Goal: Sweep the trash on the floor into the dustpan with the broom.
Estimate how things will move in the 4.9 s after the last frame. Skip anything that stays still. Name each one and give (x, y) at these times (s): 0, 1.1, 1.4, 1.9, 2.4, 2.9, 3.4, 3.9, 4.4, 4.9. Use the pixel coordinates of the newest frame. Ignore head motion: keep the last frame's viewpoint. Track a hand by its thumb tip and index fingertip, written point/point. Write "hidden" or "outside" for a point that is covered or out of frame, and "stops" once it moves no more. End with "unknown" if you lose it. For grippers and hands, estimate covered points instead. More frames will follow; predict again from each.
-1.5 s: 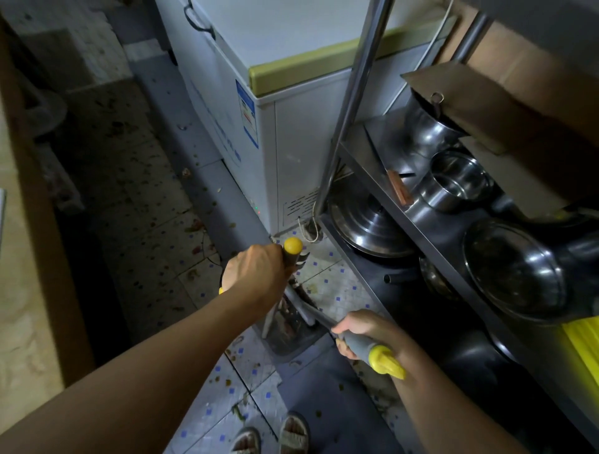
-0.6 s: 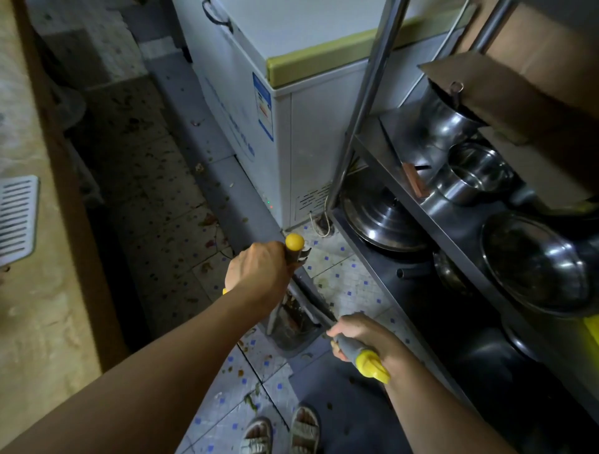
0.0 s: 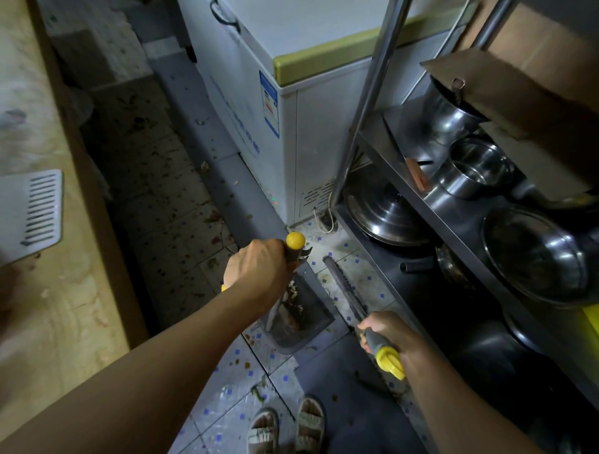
gray dustpan with long yellow-tipped handle: (293, 314) (310, 295) (325, 287) (341, 271) (340, 285) (313, 305) (254, 330) (234, 330) (218, 334) (201, 311)
gray broom with yellow-tipped handle: (357, 307) (357, 285) (376, 278) (380, 274) (378, 290) (365, 282) (294, 287) (284, 287) (305, 323) (275, 302)
left hand: (295, 253)/(280, 259) (314, 239)/(300, 242) (329, 229)/(317, 232) (342, 212)/(333, 216) (344, 227)/(329, 232) (302, 249)/(287, 258) (242, 268)/(227, 278) (211, 270)/(197, 279) (200, 269)/(187, 277) (183, 251)/(173, 257)
right hand: (361, 333)/(364, 337) (364, 306)/(367, 308) (383, 301)/(387, 303) (375, 292)/(378, 294) (390, 302)/(399, 311) (372, 302)/(377, 305) (296, 308)/(297, 304) (290, 298)/(295, 297) (307, 342)/(307, 345) (282, 304)/(283, 305)

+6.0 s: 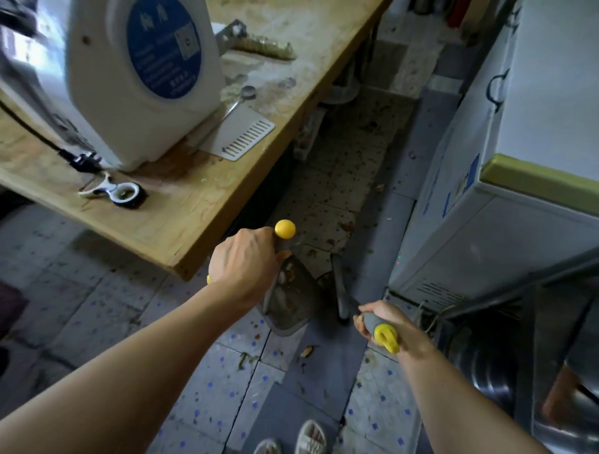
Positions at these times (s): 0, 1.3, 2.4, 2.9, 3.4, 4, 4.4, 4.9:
gray dustpan with long yellow-tipped handle: (291, 298) outside outside (217, 410) (252, 369) outside outside (255, 450)
gray broom with yellow-tipped handle: (349, 301) (262, 381) (236, 406) (283, 327) (316, 280) (300, 378) (309, 433) (332, 379)
left hand: (284, 243)/(269, 249) (112, 432)/(110, 446) outside (164, 382)/(159, 397) (199, 341)/(192, 355) (140, 438)/(136, 453) outside (208, 400)/(196, 421)
right hand: (357, 309)/(356, 314) (276, 371)/(278, 373) (246, 384)/(247, 394) (299, 311)/(301, 315) (325, 274)/(328, 277) (315, 360)/(320, 369) (325, 414)/(331, 422) (356, 369)/(360, 373)

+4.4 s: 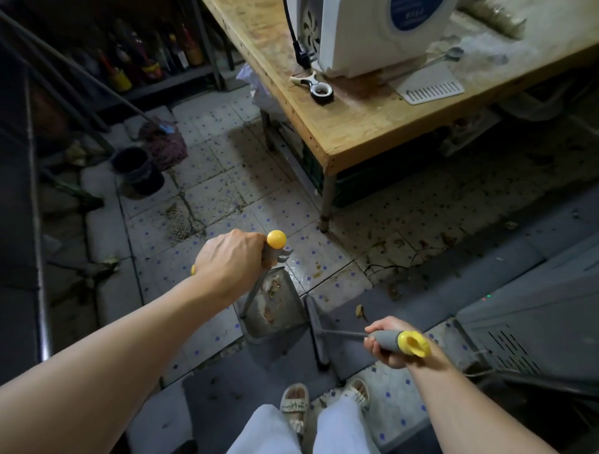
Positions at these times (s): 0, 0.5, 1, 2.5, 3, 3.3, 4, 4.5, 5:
gray dustpan with long yellow-tipped handle: (272, 303) (326, 295) (352, 272) (445, 204) (423, 197) (416, 196) (473, 160) (513, 148) (498, 157)
gray broom with yellow-tipped handle: (345, 334) (383, 317) (411, 268) (468, 230) (453, 218) (424, 214) (474, 187) (510, 175) (507, 192)
left hand: (264, 248)/(253, 256) (315, 246)/(302, 251) (345, 228)/(330, 232) (437, 171)/(426, 172) (422, 163)/(410, 164) (412, 162)/(402, 164) (470, 138)/(457, 137) (511, 126)/(495, 125) (502, 129)/(489, 129)
right hand: (364, 332)/(367, 338) (407, 325)/(410, 328) (424, 284)/(427, 288) (479, 238)/(483, 238) (464, 228)/(470, 227) (430, 216)/(436, 216) (486, 188)/(487, 189) (514, 180)/(518, 180) (520, 197)/(523, 196)

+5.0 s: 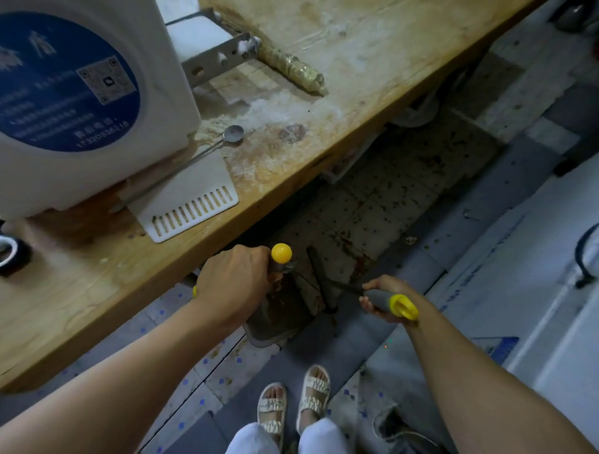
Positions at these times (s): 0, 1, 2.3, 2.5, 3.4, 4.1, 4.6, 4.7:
gray dustpan with long yellow-tipped handle: (278, 309) (317, 289) (371, 228) (384, 218) (363, 220) (307, 254) (310, 246) (312, 244)
gray broom with yellow-tipped handle: (346, 287) (357, 278) (431, 254) (433, 247) (397, 228) (355, 264) (365, 234) (369, 230)
left hand: (279, 266)/(268, 261) (317, 252)/(305, 246) (386, 194)/(373, 186) (397, 188)/(385, 180) (368, 188)/(355, 182) (317, 219)/(302, 214) (320, 217)/(307, 212) (322, 215)/(309, 210)
right hand: (361, 291)/(362, 292) (370, 288)/(376, 288) (425, 270)/(426, 270) (428, 262)/(430, 261) (394, 241)/(394, 242) (354, 272)/(354, 273) (369, 243)/(369, 244) (372, 239)/(372, 240)

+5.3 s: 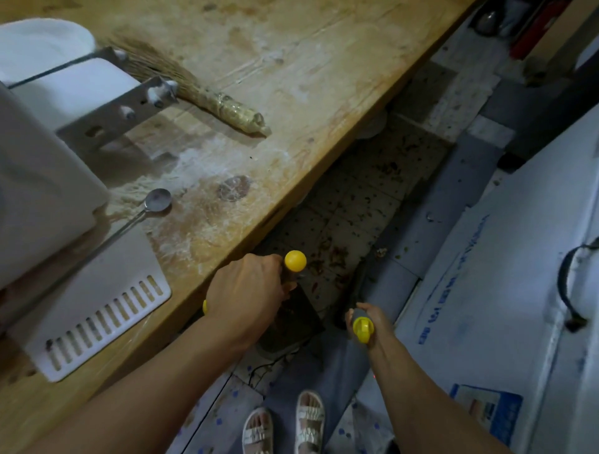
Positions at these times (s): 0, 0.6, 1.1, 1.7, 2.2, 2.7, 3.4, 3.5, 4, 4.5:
gray dustpan with long yellow-tipped handle: (291, 318) (320, 291) (300, 328) (257, 374) (321, 284) (366, 228) (364, 207) (364, 203) (388, 162) (418, 138)
gray broom with yellow-tipped handle: (355, 295) (360, 254) (348, 281) (300, 311) (342, 261) (369, 227) (362, 212) (361, 208) (379, 180) (410, 165)
left hand: (295, 276)/(279, 269) (317, 256)/(300, 250) (289, 285)/(271, 284) (253, 322)/(236, 316) (312, 250)/(299, 246) (358, 202)/(342, 200) (354, 175)/(345, 176) (353, 171)/(346, 173) (379, 136)/(370, 136) (414, 114)/(402, 115)
right hand: (354, 305)/(355, 309) (364, 264)/(363, 266) (351, 291)/(354, 294) (317, 305)/(317, 315) (359, 262)/(361, 264) (377, 230)/(380, 230) (374, 213)/(375, 216) (373, 209)/(372, 213) (390, 178)/(389, 182) (417, 165)/(417, 164)

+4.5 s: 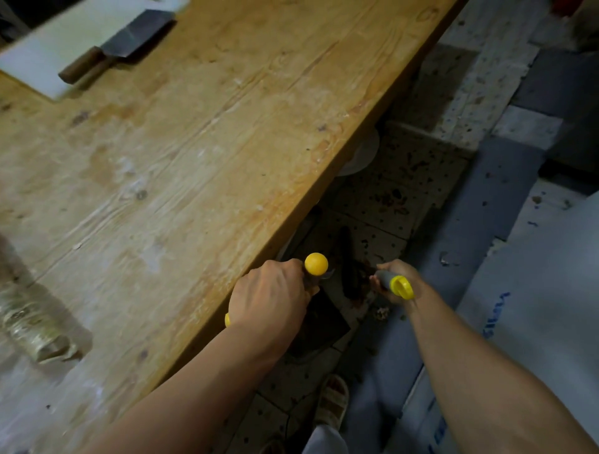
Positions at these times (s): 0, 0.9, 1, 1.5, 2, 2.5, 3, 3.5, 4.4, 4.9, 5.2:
gray dustpan with long yellow-tipped handle: (316, 320) (282, 385) (288, 377) (344, 308) (355, 291) (320, 349) (320, 344) (357, 284) (415, 238) (445, 190) (442, 165)
gray broom with yellow-tipped handle: (365, 271) (361, 340) (362, 336) (389, 276) (397, 261) (403, 307) (390, 326) (401, 265) (467, 242) (494, 230) (474, 211)
left hand: (309, 278)/(296, 273) (297, 326)/(280, 314) (304, 323)/(286, 311) (355, 263)/(334, 257) (366, 246)/(345, 242) (344, 295)/(328, 278) (336, 292)/(324, 278) (370, 238)/(353, 230) (428, 184)/(410, 177) (463, 144)/(445, 140) (457, 126)/(439, 124)
right hand: (377, 269)/(375, 270) (387, 342)/(385, 349) (387, 342)/(386, 348) (401, 283)/(401, 292) (406, 272)/(407, 279) (410, 321)/(411, 326) (385, 331)/(386, 334) (403, 264)/(404, 267) (470, 248)/(479, 250) (488, 233)/(492, 232) (463, 219)/(466, 216)

